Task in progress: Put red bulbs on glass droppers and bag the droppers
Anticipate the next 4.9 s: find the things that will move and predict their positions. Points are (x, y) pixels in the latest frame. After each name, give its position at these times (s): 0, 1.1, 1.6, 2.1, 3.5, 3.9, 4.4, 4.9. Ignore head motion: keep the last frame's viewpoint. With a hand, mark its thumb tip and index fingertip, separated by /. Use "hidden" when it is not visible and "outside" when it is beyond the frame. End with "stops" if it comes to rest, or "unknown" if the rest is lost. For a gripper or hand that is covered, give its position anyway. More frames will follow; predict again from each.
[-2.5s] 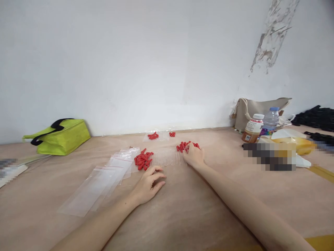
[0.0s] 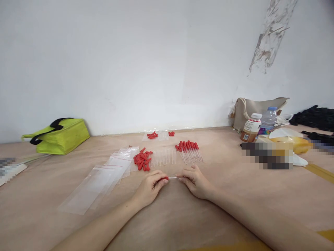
red rubber bulb: (165, 178) (164, 186) (176, 148) hidden hidden hidden hidden hidden
glass dropper tube: (174, 177) (173, 185) (182, 154) hidden hidden hidden hidden hidden
red rubber bulb: hidden hidden hidden hidden hidden (144, 168) (160, 173) (165, 180)
glass dropper tube: hidden hidden hidden hidden hidden (176, 153) (182, 165) (175, 175)
left hand: (167, 179)/(171, 181) (170, 186)/(171, 190) (162, 182)/(165, 169) (163, 184)/(166, 177) (154, 170)/(155, 169) (150, 171)/(147, 167) (158, 175)/(161, 174) (167, 179)/(168, 182)
right hand: (181, 178)/(176, 179) (179, 183)/(178, 189) (183, 155)/(185, 162) (180, 150)/(181, 151) (178, 156)/(177, 159) (180, 156)/(182, 157) (191, 168)/(185, 168) (183, 175)/(179, 177)

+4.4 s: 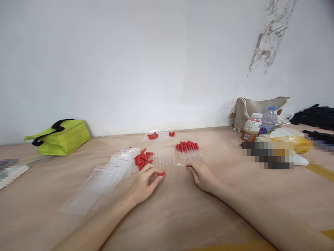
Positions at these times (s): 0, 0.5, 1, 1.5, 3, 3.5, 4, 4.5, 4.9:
red rubber bulb: (161, 174) (166, 180) (165, 178) (168, 183) (181, 145) hidden hidden hidden hidden
glass dropper tube: (182, 165) (176, 175) (175, 177) (176, 181) hidden hidden hidden hidden hidden
left hand: (159, 176)/(161, 175) (167, 179)/(169, 182) (168, 179)/(172, 178) (170, 183)/(172, 186) (164, 184)/(168, 175) (164, 185)/(167, 180) (164, 184)/(167, 181) (154, 172)/(153, 169) (150, 162)/(151, 159)
right hand: (191, 169)/(185, 168) (184, 176)/(179, 177) (182, 178)/(177, 178) (182, 180)/(182, 185) (182, 148)/(183, 149) (179, 151)/(180, 152) (177, 155)/(177, 156) (177, 154)/(179, 156) (189, 167)/(184, 164)

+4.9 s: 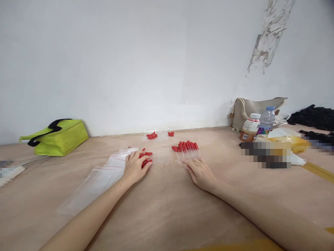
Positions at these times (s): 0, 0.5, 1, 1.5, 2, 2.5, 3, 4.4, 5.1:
red rubber bulb: hidden hidden (165, 177) (164, 179) (164, 182) (167, 182) (181, 144) hidden hidden
glass dropper tube: (181, 162) (180, 166) (175, 176) (173, 178) (173, 180) (173, 180) (186, 150) hidden hidden
left hand: (150, 162)/(150, 159) (152, 158)/(152, 160) (167, 179)/(170, 176) (167, 180)/(170, 182) (169, 182)/(169, 185) (169, 182)/(171, 184) (161, 181)/(163, 172) (155, 174)/(154, 174) (144, 167)/(143, 169)
right hand: (188, 167)/(184, 164) (188, 170)/(185, 170) (182, 177)/(181, 179) (180, 177)/(178, 179) (179, 179)/(178, 181) (176, 179)/(177, 184) (185, 149)/(185, 154) (172, 155)/(173, 154) (184, 160)/(186, 162)

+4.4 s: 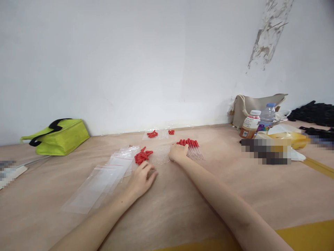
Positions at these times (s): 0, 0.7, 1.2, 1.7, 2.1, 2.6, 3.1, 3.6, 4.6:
red rubber bulb: hidden (145, 162) (163, 178) (164, 174) (167, 175) (168, 180) (165, 181) (165, 174) hidden
glass dropper tube: hidden (180, 155) (179, 167) (175, 175) (175, 175) (175, 178) (173, 180) (174, 176) hidden
left hand: (156, 172)/(155, 172) (145, 165)/(144, 167) (161, 177)/(164, 175) (166, 175)/(166, 176) (167, 177)/(171, 176) (169, 179)/(171, 183) (170, 182)/(171, 184) (164, 176)/(167, 168) (162, 178)/(164, 178)
right hand: (173, 153)/(173, 152) (185, 158)/(187, 160) (188, 169)/(184, 169) (183, 175)/(180, 177) (183, 176)/(180, 177) (181, 177)/(178, 178) (179, 179)/(177, 182) (179, 176)/(180, 178) (173, 151)/(173, 151)

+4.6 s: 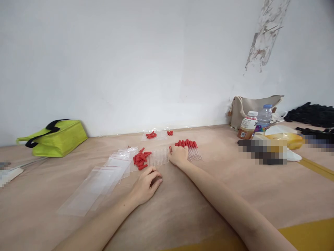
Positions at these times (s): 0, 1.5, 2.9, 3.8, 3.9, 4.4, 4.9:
red rubber bulb: hidden (141, 166) (166, 181) (163, 182) (163, 180) (180, 143) hidden
glass dropper tube: hidden (180, 161) (173, 179) (172, 181) (170, 180) (185, 149) hidden
left hand: (161, 179)/(163, 179) (145, 165)/(146, 166) (167, 181)/(171, 183) (167, 183)/(169, 184) (166, 183)/(168, 184) (160, 179)/(164, 170) (160, 180)/(163, 179)
right hand: (171, 151)/(172, 152) (188, 164)/(183, 163) (179, 177)/(175, 178) (176, 179)/(177, 183) (174, 181)/(176, 182) (183, 150)/(183, 148) (178, 148)/(181, 148)

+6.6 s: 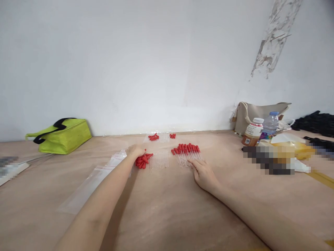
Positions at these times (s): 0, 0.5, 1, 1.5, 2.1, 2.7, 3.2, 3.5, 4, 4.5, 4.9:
red rubber bulb: (150, 158) (162, 171) (164, 179) (166, 181) (165, 188) (168, 187) (179, 151) hidden hidden hidden hidden
glass dropper tube: (185, 161) (180, 170) (175, 178) (174, 181) (175, 186) (175, 187) (185, 159) hidden hidden hidden hidden
left hand: (147, 151)/(143, 151) (161, 174)/(165, 169) (167, 182)/(168, 180) (168, 182)/(170, 183) (171, 188)/(172, 191) (168, 188)/(170, 191) (164, 183)/(166, 176) (165, 184)/(167, 182) (165, 183)/(167, 182) (165, 184)/(167, 182) (162, 177)/(163, 177)
right hand: (193, 166)/(188, 162) (187, 174)/(183, 173) (184, 180)/(180, 181) (181, 183)/(179, 185) (181, 185)/(181, 189) (181, 186)/(180, 188) (186, 160)/(185, 164) (178, 154)/(179, 158) (175, 155)/(179, 158) (169, 157)/(172, 157) (169, 157)/(170, 158)

